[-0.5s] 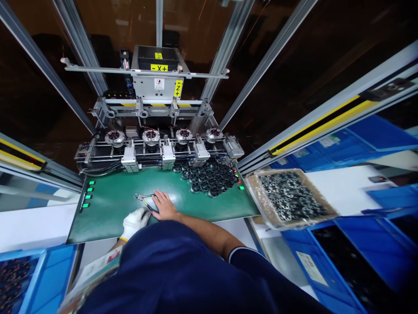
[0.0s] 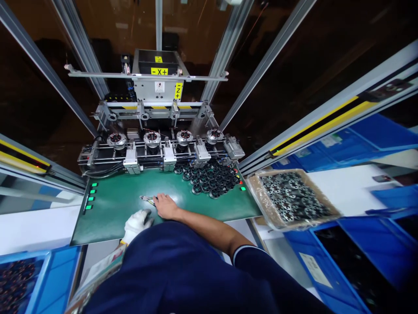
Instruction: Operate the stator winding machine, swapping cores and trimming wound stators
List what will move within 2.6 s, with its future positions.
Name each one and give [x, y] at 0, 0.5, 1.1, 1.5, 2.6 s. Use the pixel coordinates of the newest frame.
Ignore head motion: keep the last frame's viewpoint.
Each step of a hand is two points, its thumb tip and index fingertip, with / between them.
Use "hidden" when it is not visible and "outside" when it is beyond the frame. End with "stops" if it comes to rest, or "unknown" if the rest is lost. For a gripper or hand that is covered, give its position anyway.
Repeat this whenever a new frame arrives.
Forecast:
yellow and black cutting pliers: [150, 201] [136, 164] [126, 129] [125, 128] [119, 126]
left hand: [150, 218]/[149, 211] [135, 217]/[124, 209] stops
right hand: [157, 211]/[152, 199] [142, 168]/[137, 172] [123, 131]/[129, 134] [124, 131]/[130, 134] [116, 128]/[124, 131]

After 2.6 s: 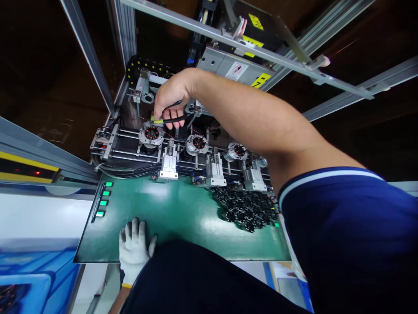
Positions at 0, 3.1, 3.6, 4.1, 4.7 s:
yellow and black cutting pliers: [163, 120] hidden hidden [243, 172] [227, 137]

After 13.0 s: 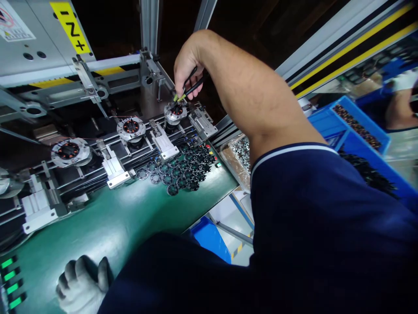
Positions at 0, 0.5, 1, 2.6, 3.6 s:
yellow and black cutting pliers: [183, 94] [184, 94] [181, 97] [138, 209] [143, 202]
copper-wound stator: outside outside outside hidden [93, 267]
copper-wound stator: [69, 151] [69, 151] [69, 151] [69, 151] [78, 151]
right hand: [178, 98]/[187, 100] [176, 101]/[181, 99] [174, 100]/[186, 101] [143, 214]/[138, 204] [75, 152]/[86, 149]

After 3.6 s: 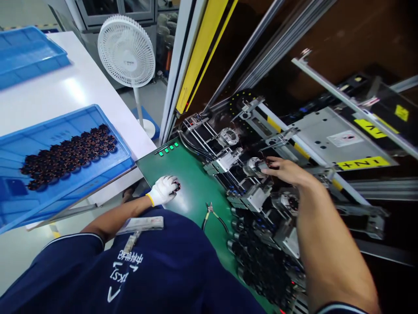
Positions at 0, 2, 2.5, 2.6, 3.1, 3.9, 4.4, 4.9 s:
copper-wound stator: [176, 186] [186, 179] stops
copper-wound stator: [263, 166] [195, 188] stops
copper-wound stator: [292, 201] [313, 214] [187, 181] [169, 176] [174, 186] [178, 187] [182, 186] [182, 186]
copper-wound stator: [353, 251] [353, 251] [350, 252] [342, 245] [331, 241] [348, 249] [191, 193] hidden
left hand: [174, 194]/[177, 188] [320, 226]/[298, 212] unknown
right hand: [263, 165]/[267, 171] [202, 218]/[213, 217] [332, 255]/[350, 253] [333, 252]/[349, 245] [316, 245]/[325, 241] [337, 252]/[341, 250] [188, 200]/[185, 200] [230, 242]/[235, 239]

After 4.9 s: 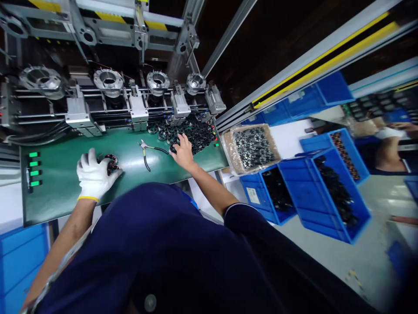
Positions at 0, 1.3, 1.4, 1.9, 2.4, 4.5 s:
unwound black and steel stator core: hidden [98, 168] [90, 167] [32, 76] [40, 74] [37, 75]
left hand: [122, 169]/[109, 161] [106, 174]/[100, 157] [108, 172]/[88, 155] [83, 185]/[65, 181] [87, 186]/[78, 181] [86, 185]/[74, 180]
right hand: [170, 153]/[171, 148] [99, 170]/[104, 170] [93, 170]/[101, 170] [35, 97]/[51, 98] [34, 83]/[49, 85] [165, 139]/[161, 137]

